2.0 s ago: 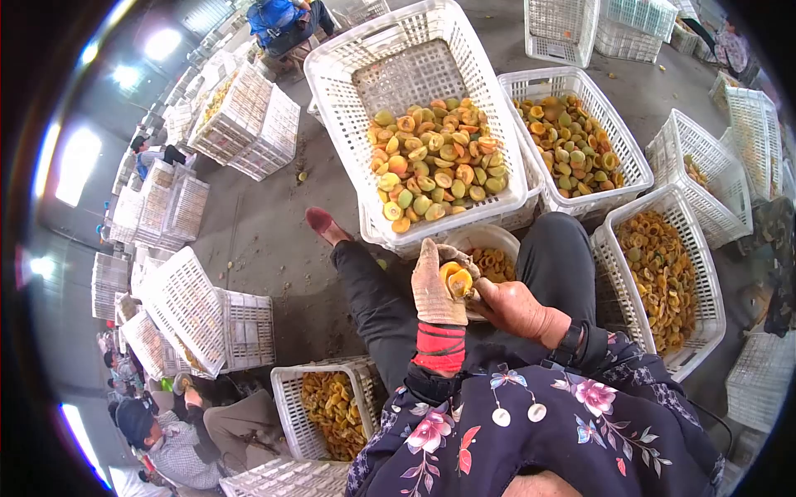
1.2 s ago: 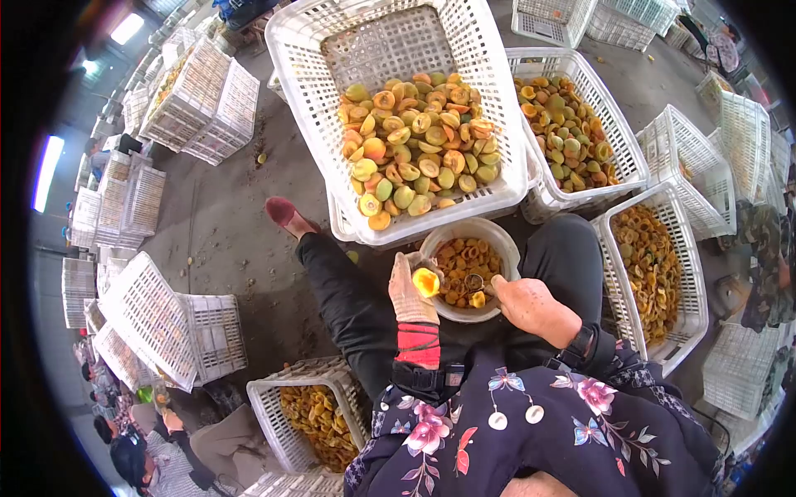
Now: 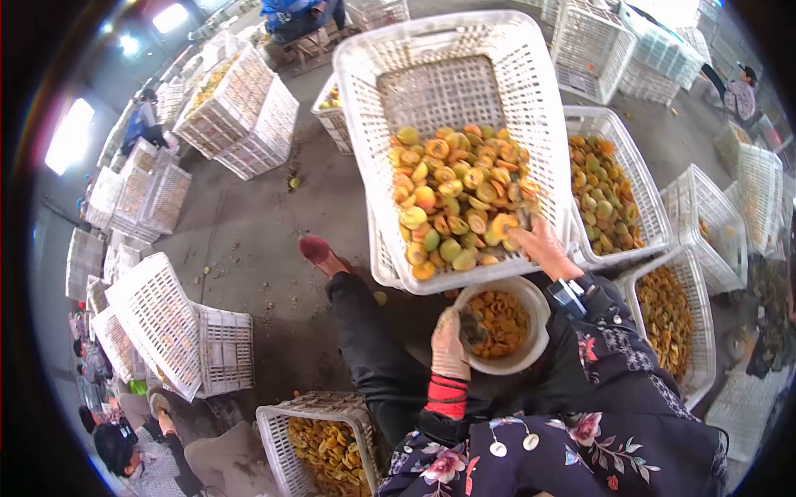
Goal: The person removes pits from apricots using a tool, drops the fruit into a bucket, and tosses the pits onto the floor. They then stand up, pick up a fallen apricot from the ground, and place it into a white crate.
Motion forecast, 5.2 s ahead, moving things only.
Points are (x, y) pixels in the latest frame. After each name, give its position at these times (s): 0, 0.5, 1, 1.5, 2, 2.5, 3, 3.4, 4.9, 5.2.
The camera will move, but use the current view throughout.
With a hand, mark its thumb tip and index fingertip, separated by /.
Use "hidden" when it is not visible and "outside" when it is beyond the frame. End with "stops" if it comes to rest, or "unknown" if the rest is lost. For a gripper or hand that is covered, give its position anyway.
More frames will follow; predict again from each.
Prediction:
metal pitting tool: (526, 219) (501, 345) (508, 344) (504, 356) (510, 365) (518, 287) (467, 250) (479, 253) (522, 326) (528, 320)
orange apricot half: (504, 226) (476, 336) (485, 335) (488, 340) (472, 330) (510, 311) hidden hidden hidden hidden
yellow-green apricot half: (464, 258) (464, 258) (464, 258) (464, 258) (464, 258) (464, 258) (461, 261) (470, 270) (494, 333) (478, 332)
left hand: (449, 311)/(465, 306) (444, 316)/(480, 314) (470, 320)/(478, 315) (467, 313)/(493, 316) (448, 305)/(473, 306) (474, 309)/(491, 304) (458, 313)/(470, 314) (439, 310)/(449, 302) (499, 335)/(491, 314) (457, 325)/(495, 321)
right hand: (511, 231)/(516, 228) (508, 362)/(518, 347) (514, 361)/(523, 350) (507, 373)/(506, 354) (514, 381)/(514, 368) (519, 306)/(526, 292) (467, 266)/(480, 258) (479, 272)/(499, 281) (517, 345)/(526, 336) (528, 341)/(511, 338)

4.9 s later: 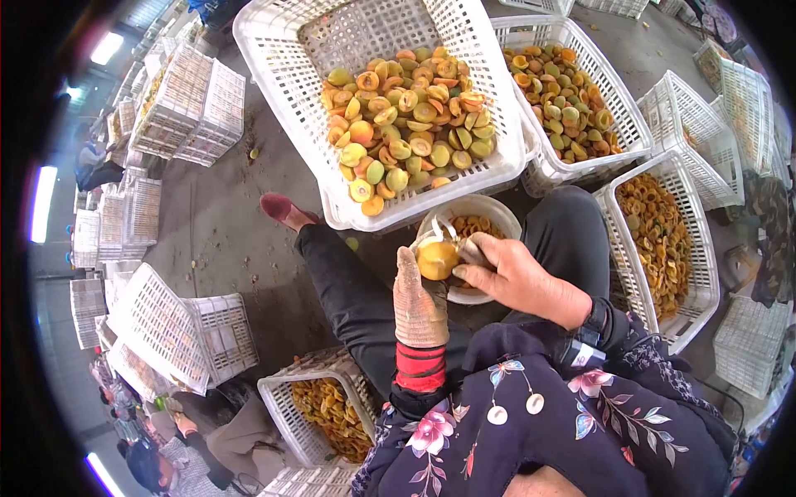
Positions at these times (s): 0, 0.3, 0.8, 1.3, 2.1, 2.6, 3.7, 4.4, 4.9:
metal pitting tool: (464, 247) (467, 239) (457, 274) (450, 283) (455, 284) (450, 294) (455, 287) (456, 242) (398, 176)
yellow-green apricot half: (435, 260) (422, 260) (420, 262) (424, 264) (424, 276) (422, 273) (436, 262) (452, 268) hidden
left hand: (430, 260)/(430, 238) (391, 256)/(438, 245) (383, 262)/(407, 238) (389, 261)/(416, 243) (393, 250)/(427, 246) (387, 244)/(418, 244) (409, 229)/(435, 233) (419, 238)/(444, 230) (400, 244)/(417, 242)
right hand: (461, 269)/(472, 258) (468, 264)/(453, 263) (464, 294)/(473, 274) (458, 304)/(474, 286) (454, 314)/(450, 291) (451, 317)/(455, 295) (450, 313)/(455, 306) (467, 260)/(461, 244) (412, 182)/(405, 175)

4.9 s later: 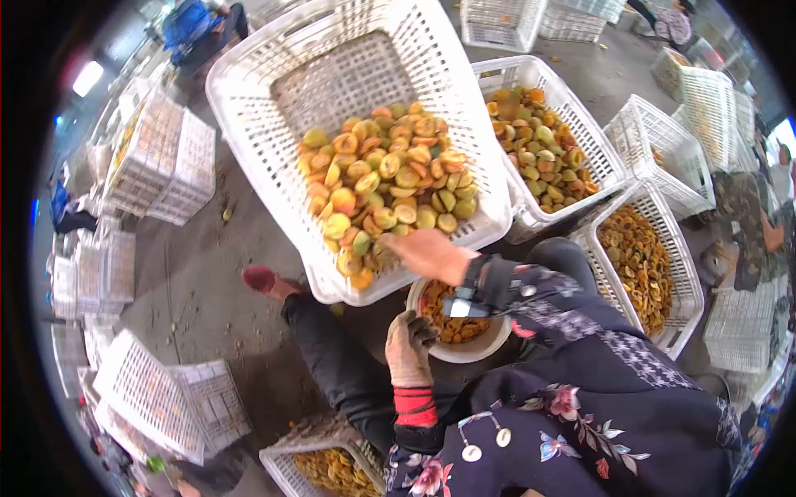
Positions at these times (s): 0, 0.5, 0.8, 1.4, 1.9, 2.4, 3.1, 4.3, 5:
metal pitting tool: (387, 247) (420, 298) (457, 345) (466, 352) (461, 362) (450, 358) (454, 366) (406, 218) (445, 332)
yellow-green apricot half: hidden (423, 331) (427, 341) (444, 356) (439, 357) (443, 362) (437, 349) hidden hidden
pale green apricot half: hidden hidden hidden hidden hidden hidden hidden (401, 233) (420, 323)
left hand: (397, 317)/(413, 312) (436, 318)/(419, 300) (386, 330)/(417, 305) (403, 336)/(428, 311) (417, 323)/(437, 318) (431, 328)/(450, 334) (400, 318)/(434, 315) (402, 317)/(419, 311) (386, 313)/(419, 303)
right hand: (402, 253)/(394, 245) (431, 320)/(431, 297) (468, 359)/(478, 344) (482, 369)/(490, 352) (469, 393)/(468, 384) (456, 389)/(451, 374) (457, 390)/(460, 385) (418, 235)/(419, 221) (450, 347)/(457, 329)

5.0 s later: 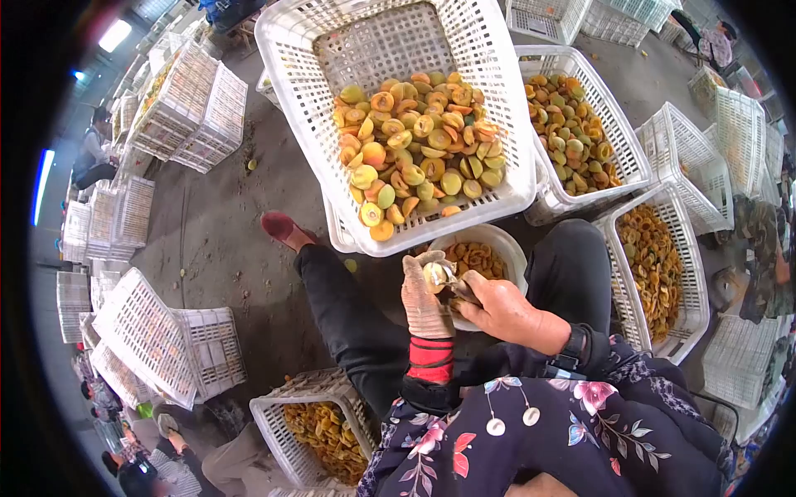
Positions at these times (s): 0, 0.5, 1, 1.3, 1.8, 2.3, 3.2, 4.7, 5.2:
metal pitting tool: (459, 287) (469, 309) (481, 320) (471, 324) (474, 280) (447, 198) (432, 206) (512, 303) (503, 319)
pale green apricot half: (435, 276) (453, 301) (454, 302) (439, 293) (474, 302) hidden hidden hidden hidden
left hand: (404, 260)/(437, 257) (420, 275)/(458, 281) (424, 269)/(460, 285) (407, 267)/(443, 278) (453, 271)/(473, 266) (441, 250)/(438, 239) (457, 234)/(457, 227) (445, 276)/(476, 277) (462, 273)/(487, 286)
right hand: (461, 303)/(471, 287) (481, 326)/(489, 310) (483, 344)/(484, 345) (481, 344)/(476, 322) (481, 297)/(478, 283) (456, 207)/(455, 193) (443, 217)/(447, 205) (514, 324)/(530, 307) (516, 336)/(529, 322)

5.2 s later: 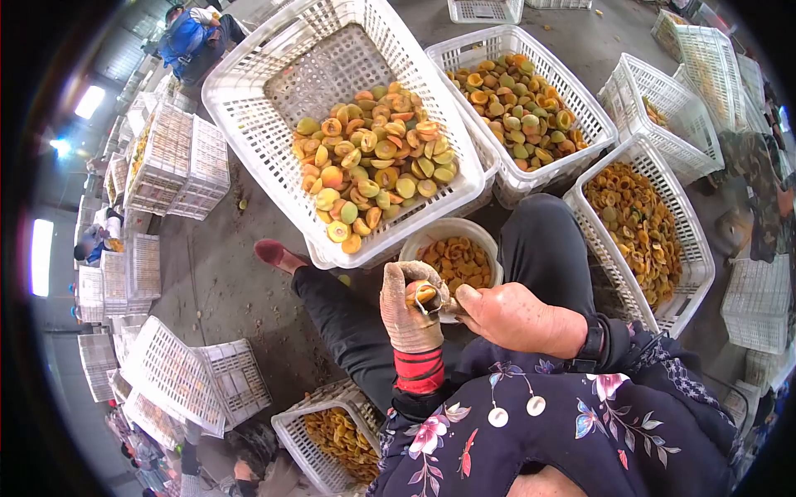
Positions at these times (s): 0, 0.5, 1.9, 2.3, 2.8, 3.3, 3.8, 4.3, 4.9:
metal pitting tool: (448, 304) (447, 297) hidden hidden (440, 275) (430, 149) (400, 186) (423, 296) (426, 308)
yellow-green apricot half: hidden hidden hidden hidden hidden hidden (401, 195) (398, 290) (397, 304)
left hand: (388, 268)/(420, 276) (396, 261)/(419, 270) (429, 249)/(443, 247) (432, 238)/(419, 226) (402, 265)/(430, 256) (395, 271)/(417, 267) (379, 260)/(406, 254) (366, 267)/(396, 258) (361, 275)/(394, 263)
right hand: (465, 320)/(474, 305) (451, 322)/(455, 302) (474, 331)/(467, 329) (467, 304)/(466, 295) (454, 294)/(453, 280) (436, 173)/(448, 166) (409, 204)/(413, 190) (431, 314)/(433, 291) (439, 326)/(444, 307)

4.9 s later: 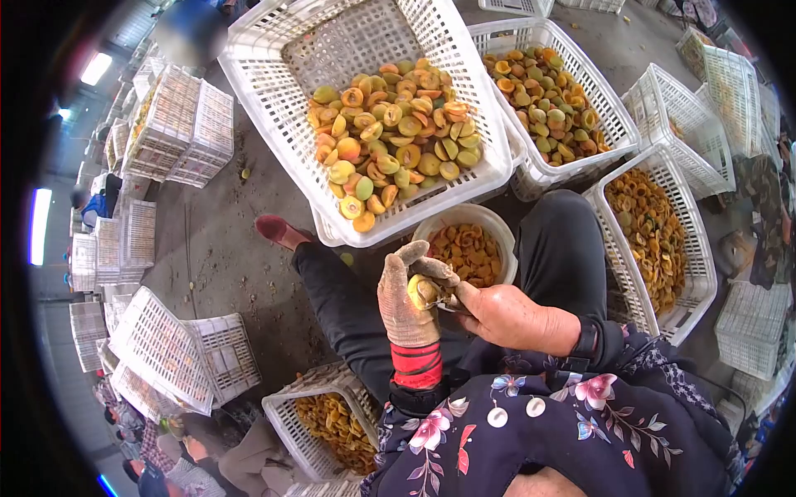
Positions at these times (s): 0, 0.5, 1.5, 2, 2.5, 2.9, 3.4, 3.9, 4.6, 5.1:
metal pitting tool: (448, 298) (450, 303) (470, 294) (469, 222) (422, 103) (419, 156) (454, 275) (454, 290) (444, 301) (449, 296)
yellow-green apricot half: (422, 292) (422, 289) (405, 278) (463, 249) hidden hidden hidden hidden hidden hidden
yellow-orange apricot half: hidden hidden hidden hidden hidden (413, 178) (427, 270) (431, 281) stops
left hand: (385, 258)/(421, 247) (391, 253)/(419, 255) (372, 250)/(398, 245) (420, 251)/(443, 246) (410, 254)/(428, 256) (391, 251)/(417, 246) (437, 261)/(432, 250) (401, 260)/(435, 264) (393, 258)/(425, 267) (397, 251)/(423, 258)
right hand: (461, 319)/(467, 298) (455, 327)/(459, 308) (480, 312)/(483, 298) (475, 237)/(478, 222) (423, 112)/(434, 110) (425, 182)/(434, 173) (465, 294)/(475, 277) (474, 306)/(481, 288) (457, 319)/(463, 301) (453, 322)/(449, 304)

